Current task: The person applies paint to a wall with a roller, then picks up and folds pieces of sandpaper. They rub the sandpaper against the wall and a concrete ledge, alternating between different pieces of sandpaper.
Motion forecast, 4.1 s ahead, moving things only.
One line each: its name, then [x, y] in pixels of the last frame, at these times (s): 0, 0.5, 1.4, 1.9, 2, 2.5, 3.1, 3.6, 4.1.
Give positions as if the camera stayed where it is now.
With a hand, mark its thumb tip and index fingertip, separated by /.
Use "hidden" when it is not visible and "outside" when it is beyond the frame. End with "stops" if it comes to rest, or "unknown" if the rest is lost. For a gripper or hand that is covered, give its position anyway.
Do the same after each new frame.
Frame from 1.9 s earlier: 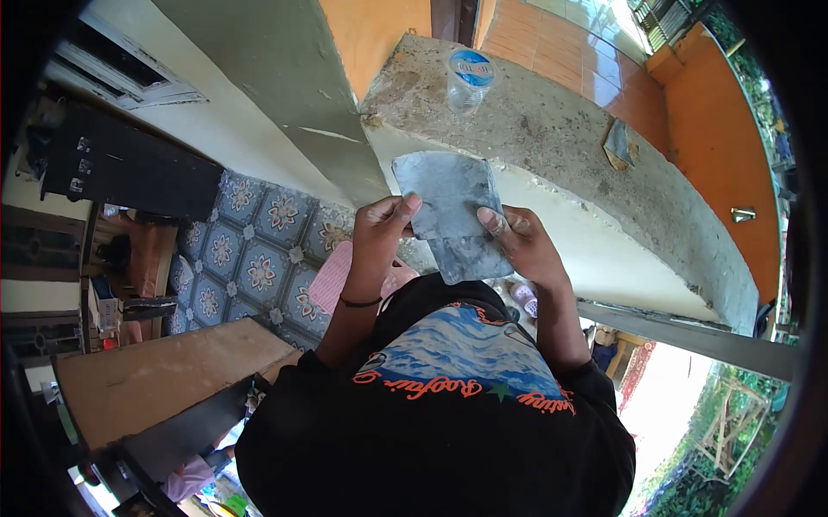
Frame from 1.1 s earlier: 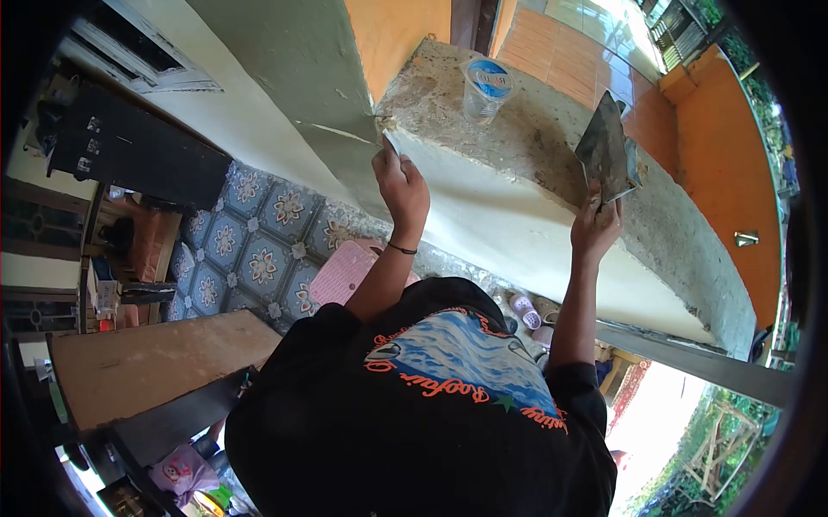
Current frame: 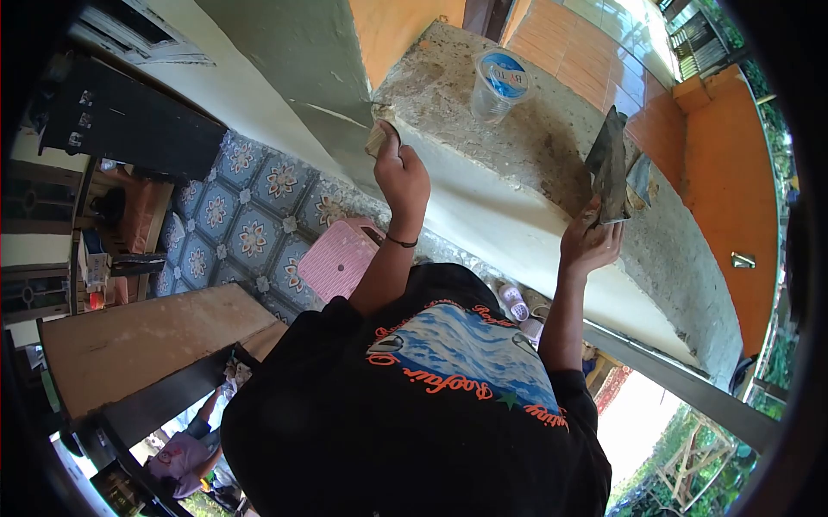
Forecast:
small gray sandpaper piece: [383, 137] [385, 137] [584, 298] [636, 345] [640, 358] [632, 358] [670, 343] [658, 348] [671, 353]
large dark sandpaper sheet: [609, 165] [602, 165] [637, 265] [668, 323] [673, 327] [697, 295] [685, 298] [685, 298] hidden
left hand: [408, 154]/[395, 128] [402, 146]/[402, 130] [586, 300]/[582, 277] [638, 341]/[637, 317] [658, 336]/[655, 287] [694, 307]/[704, 282] [674, 306]/[687, 292] [673, 305]/[688, 293] unknown
right hand: [601, 199]/[609, 198] [596, 196]/[606, 201] [620, 304]/[597, 301] [649, 358]/[638, 335] [650, 365]/[640, 345] [635, 363]/[634, 356] [672, 345]/[668, 341] [663, 350]/[664, 338] [675, 355]/[673, 348]

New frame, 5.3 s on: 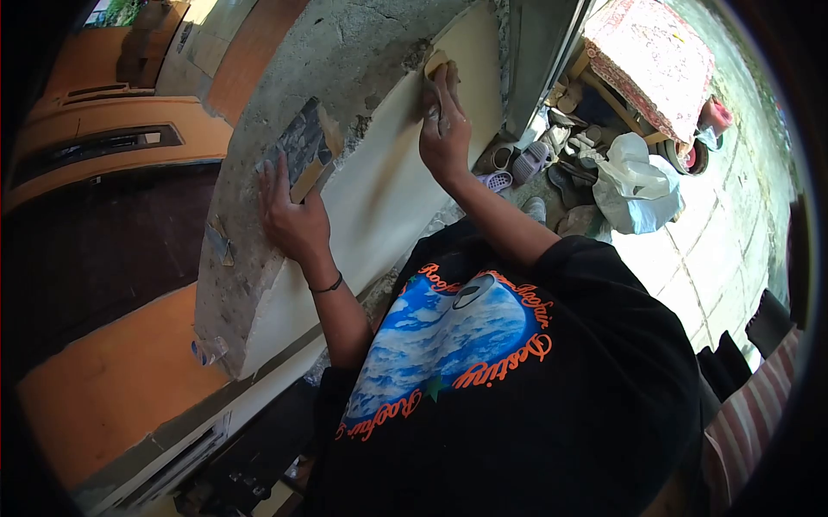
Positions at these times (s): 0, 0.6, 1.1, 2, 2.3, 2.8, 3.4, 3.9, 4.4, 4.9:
small gray sandpaper piece: [436, 75] [457, 51] [467, 48] [491, 78] [478, 88] [485, 89] [486, 84] [453, 97] [470, 93] [402, 142]
right hand: [435, 112]/[446, 66] [450, 63]/[463, 31] [467, 49]/[472, 41] [475, 103]/[485, 71] [470, 109]/[491, 81] [473, 106]/[494, 77] [473, 104]/[492, 77] [443, 126]/[463, 88] [470, 85]/[470, 86] [409, 122]/[400, 127]

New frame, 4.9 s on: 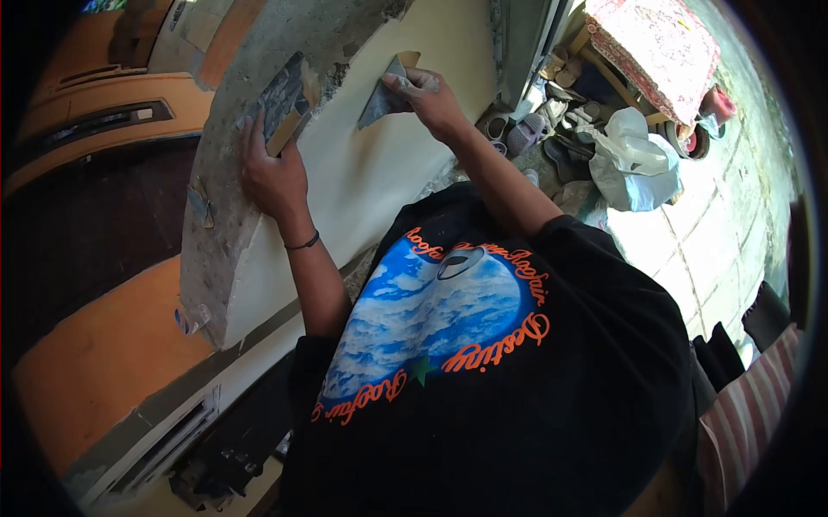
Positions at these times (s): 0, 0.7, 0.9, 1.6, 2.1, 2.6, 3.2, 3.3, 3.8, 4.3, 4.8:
small gray sandpaper piece: [387, 93] [373, 87] [430, 46] [455, 70] [407, 109] [444, 80] [439, 91] [436, 88] [438, 92] [429, 109] [416, 105]
right hand: [394, 72]/[386, 79] [369, 72]/[368, 81] [446, 23]/[428, 27] [477, 63]/[462, 57] [427, 93]/[417, 92] [455, 72]/[452, 70] [434, 103]/[446, 84] [430, 105]/[443, 79] [430, 103]/[435, 96] [430, 114]/[433, 108] [409, 119]/[421, 111]

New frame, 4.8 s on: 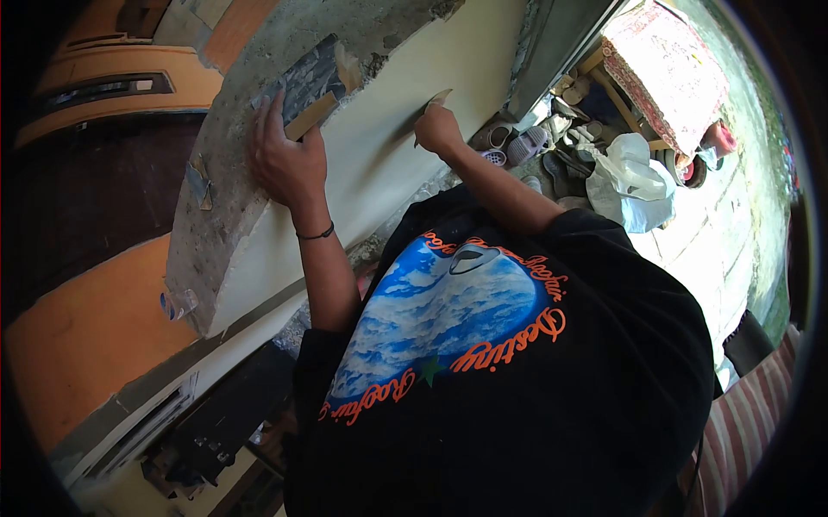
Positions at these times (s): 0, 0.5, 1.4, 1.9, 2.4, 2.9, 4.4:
small gray sandpaper piece: [433, 106] [445, 100] [499, 66] [443, 135] [432, 147] [454, 144] [453, 142]
large dark sandpaper sheet: [312, 85] [312, 86] [295, 96] [389, 94] [415, 83] [425, 85] hidden
right hand: [426, 119]/[437, 113] [435, 117]/[445, 112] [497, 63]/[492, 53] [434, 148]/[440, 141] [424, 162]/[427, 161] [442, 155]/[446, 153] [452, 143]/[456, 145]

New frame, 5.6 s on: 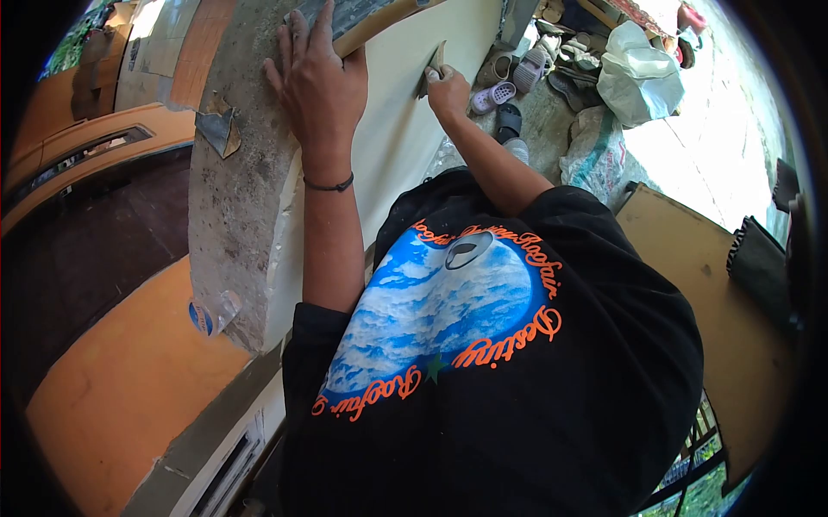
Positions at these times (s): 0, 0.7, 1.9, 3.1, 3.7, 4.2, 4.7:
small gray sandpaper piece: [432, 70] [440, 72] [354, 74] [438, 63] [459, 29] [465, 18] [475, 4]
large dark sandpaper sheet: [364, 14] hidden [335, 23] [277, 20] outside outside outside
right hand: [431, 70]/[437, 69] [431, 75]/[436, 67] [343, 136]/[356, 73] [423, 71]/[432, 74] [451, 31]/[444, 36] outside/[459, 11] outside/[462, 11]

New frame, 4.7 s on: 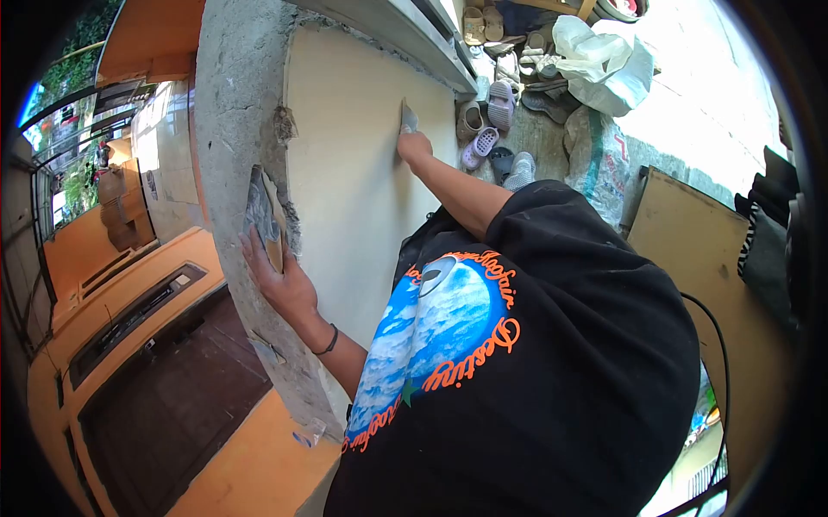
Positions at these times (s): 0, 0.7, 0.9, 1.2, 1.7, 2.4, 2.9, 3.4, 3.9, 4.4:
small gray sandpaper piece: [408, 120] [386, 91] [317, 56] [402, 111] [401, 104] [397, 95] [396, 89] [386, 87] [370, 81] [351, 80]
large dark sandpaper sheet: [265, 216] [267, 206] [268, 205] stops
right hand: [399, 117]/[402, 129] [384, 103]/[386, 113] [317, 76]/[320, 44] [393, 111]/[397, 125] [396, 110]/[399, 113] [393, 100]/[398, 91] [400, 103]/[394, 80] [390, 111]/[384, 82] [381, 113]/[373, 87] [371, 115]/[356, 77]

